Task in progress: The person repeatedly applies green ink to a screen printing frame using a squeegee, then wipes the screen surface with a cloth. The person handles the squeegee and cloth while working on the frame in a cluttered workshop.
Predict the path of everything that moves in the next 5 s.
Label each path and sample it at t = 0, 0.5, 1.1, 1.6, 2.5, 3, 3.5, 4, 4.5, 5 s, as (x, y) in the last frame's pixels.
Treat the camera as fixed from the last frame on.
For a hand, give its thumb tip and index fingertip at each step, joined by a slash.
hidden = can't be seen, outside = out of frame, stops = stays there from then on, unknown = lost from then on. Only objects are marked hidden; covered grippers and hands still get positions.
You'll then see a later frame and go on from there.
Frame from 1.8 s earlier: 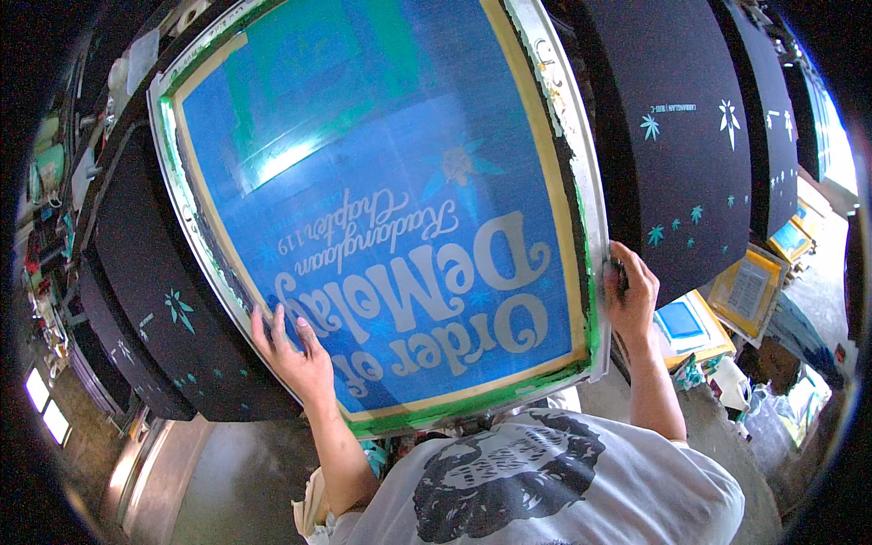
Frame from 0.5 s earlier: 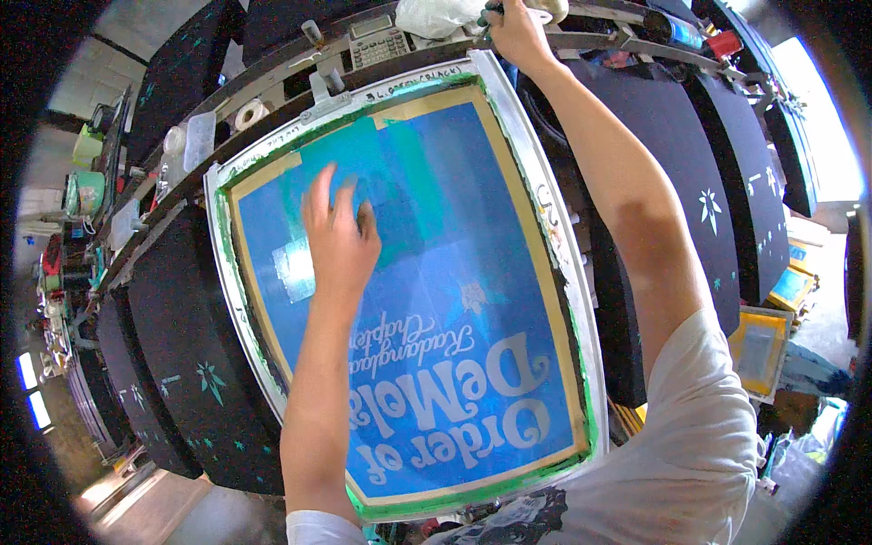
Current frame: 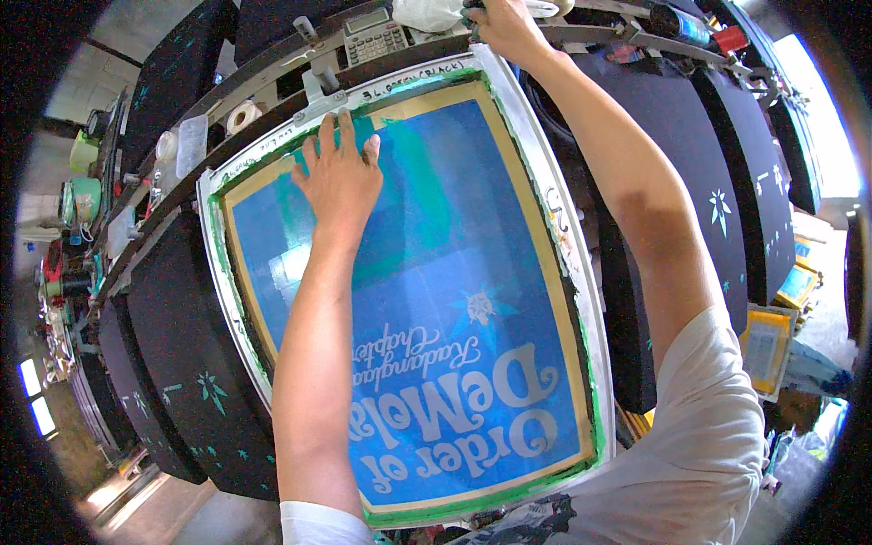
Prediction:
blue screen printing frame: (405, 289) (404, 289) (406, 289) (411, 314) (420, 334) (422, 330) (414, 320) (406, 315) stops
small metal wrench: (471, 16) (475, 20) (493, 15) (595, 189) (617, 424) (618, 420) (612, 425) (614, 427) stops
left hand: (372, 140)/(342, 115) (372, 135)/(344, 113) (376, 137)/(349, 113) (335, 313)/(320, 279) (337, 482)/(320, 473) (337, 481)/(322, 471) (338, 483)/(320, 472) (374, 434)/(361, 419) (494, 371)/(481, 338) (486, 378)/(475, 346)
right hand: (477, 9)/(482, 4) (477, 11)/(480, 2) (486, 9)/(490, 6) (585, 155)/(577, 135) (616, 417)/(616, 401) (615, 414)/(616, 397) (612, 418)/(612, 397) (613, 422)/(613, 397) (614, 429)/(615, 400) (615, 430)/(614, 400)

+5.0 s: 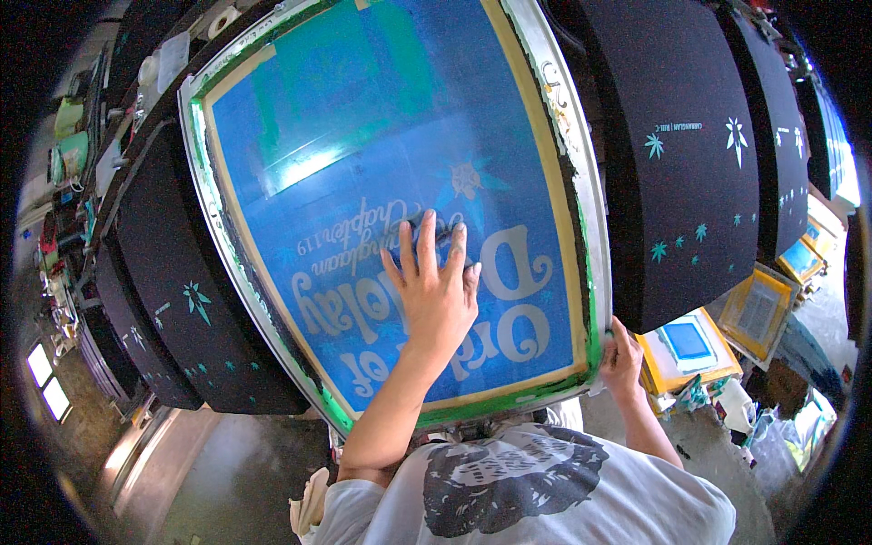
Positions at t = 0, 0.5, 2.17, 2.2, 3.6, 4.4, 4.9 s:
blue screen printing frame: (391, 202) (390, 205) (393, 212) (393, 212) (396, 205) (392, 208) (397, 169)
small metal wrench: (609, 350) (609, 347) (607, 346) (608, 347) (607, 337) (629, 186) outside
left hand: (473, 267)/(461, 230) (326, 345)/(298, 328) (326, 365)/(303, 353) (327, 365)/(304, 352) (372, 345)/(342, 327) (346, 258)/(318, 235) (398, 16)/outside
right hand: (610, 348)/(611, 314) (610, 347)/(610, 314) (608, 345)/(608, 315) (608, 345)/(607, 315) (608, 333)/(608, 309) (638, 179)/(631, 152) outside

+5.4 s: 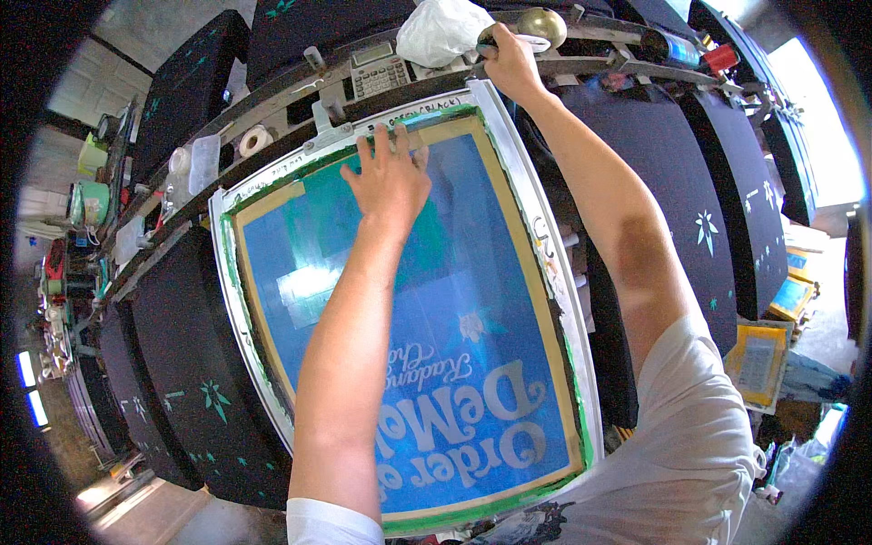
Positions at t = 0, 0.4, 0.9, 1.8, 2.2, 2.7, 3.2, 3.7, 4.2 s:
blue screen printing frame: (406, 307) (407, 307) (403, 335) (418, 357) (411, 348) (408, 341) (413, 351) (414, 358) (410, 345)
small metal wrench: (485, 50) (492, 54) (552, 146) (601, 432) stops
left hand: (420, 152)/(396, 127) (416, 155)/(394, 130) (319, 322)/(309, 291) (337, 493)/(323, 485) stops
right hand: (486, 48)/(482, 35) (492, 48)/(492, 34) (556, 120)/(547, 100) (600, 426)/(600, 405) stops

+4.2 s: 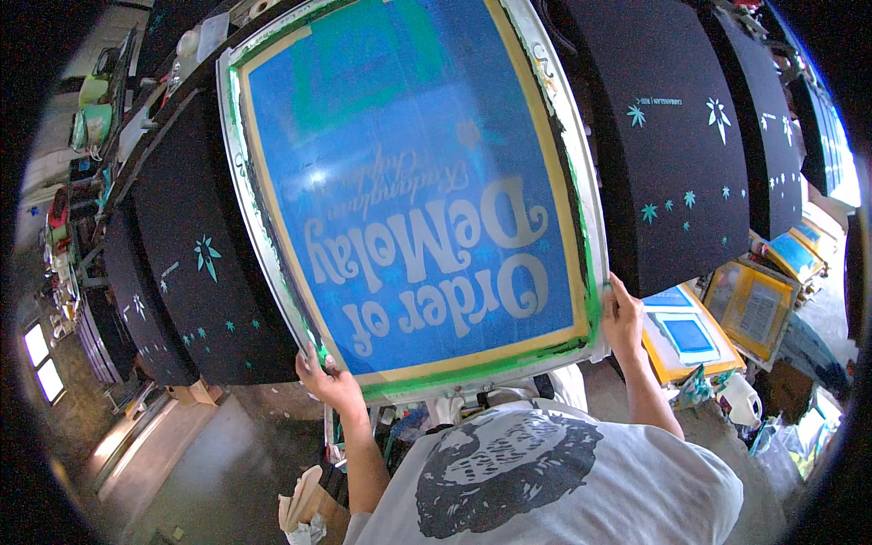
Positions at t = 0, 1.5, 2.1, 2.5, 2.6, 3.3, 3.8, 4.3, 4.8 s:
blue screen printing frame: (409, 180) (416, 200) (408, 184) (410, 184) (409, 183) (408, 183) (414, 175) (402, 137) (399, 134)
small metal wrench: (610, 304) (606, 301) (602, 303) (604, 303) (603, 301) (603, 301) (636, 216) outside outside
left hand: (324, 363)/(307, 342) (337, 370)/(314, 354) (339, 373)/(318, 356) (339, 375)/(317, 357) (338, 375)/(316, 358) (339, 376)/(317, 358) (343, 354)/(321, 334) (378, 61)/(382, 34) (388, 23)/outside
right hand: (607, 293)/(608, 272) (597, 300)/(612, 278) (589, 303)/(610, 279) (589, 304)/(610, 278) (589, 304)/(609, 278) (588, 304)/(612, 278) (637, 212)/(637, 191) outside outside

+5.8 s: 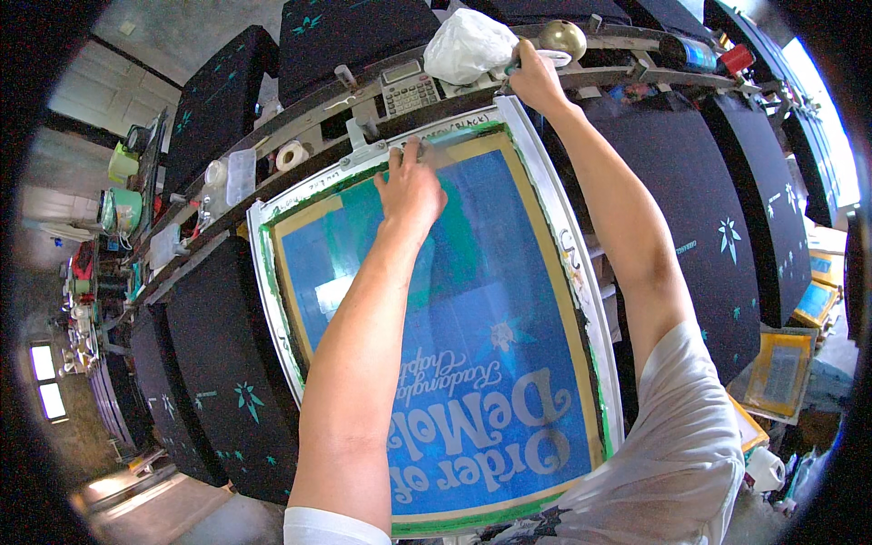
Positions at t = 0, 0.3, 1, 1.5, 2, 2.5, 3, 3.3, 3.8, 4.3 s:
blue screen printing frame: (433, 316) (437, 316) (442, 352) (447, 351) (449, 358) (447, 351) stops
small metal wrench: (514, 65) (501, 66) (605, 224) (623, 448) (625, 449) (622, 449) stops
left hand: (424, 192)/(427, 146) (424, 184)/(426, 146) (353, 412)/(345, 382) (365, 491)/(348, 478) stops
right hand: (513, 70)/(516, 53) (507, 68)/(503, 54) (608, 199)/(610, 155) (609, 454)/(628, 428) stops

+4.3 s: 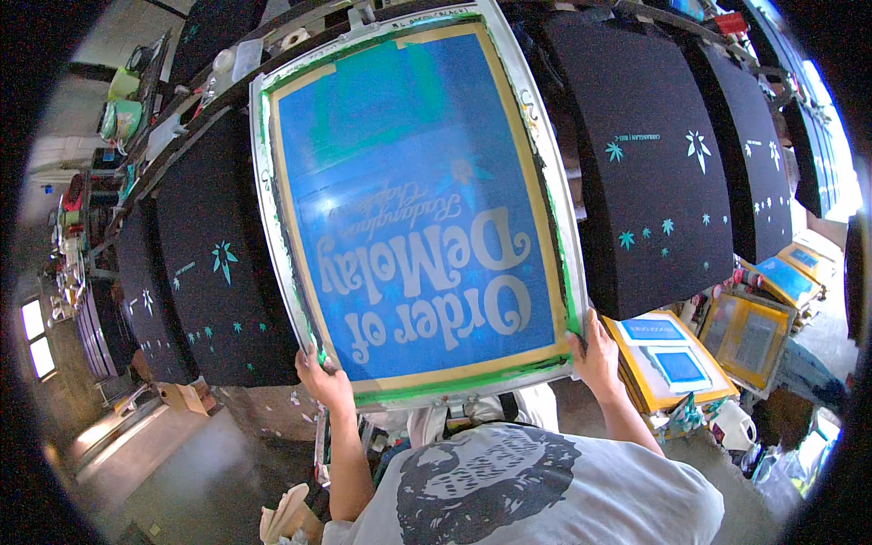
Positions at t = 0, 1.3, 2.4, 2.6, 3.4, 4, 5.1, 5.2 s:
blue screen printing frame: (413, 208) (417, 226) (397, 178) stops
small metal wrench: (585, 335) (587, 331) (375, 430) (334, 439) (257, 458) (208, 455) (115, 344) (112, 329)
left hand: (325, 364)/(310, 344) (385, 382)/(367, 368) (326, 454)/(319, 455) (318, 471)/(312, 469) (262, 465)/(253, 459) (212, 461)/(210, 459) (119, 356)/(119, 352) (114, 340)/(115, 335)
right hand: (572, 337)/(593, 308) (578, 329)/(590, 303) (385, 430)/(357, 419) (350, 444)/(326, 435) (261, 456)/(254, 456) (204, 447)/(203, 446) (111, 339)/(110, 335) (110, 325)/(108, 320)

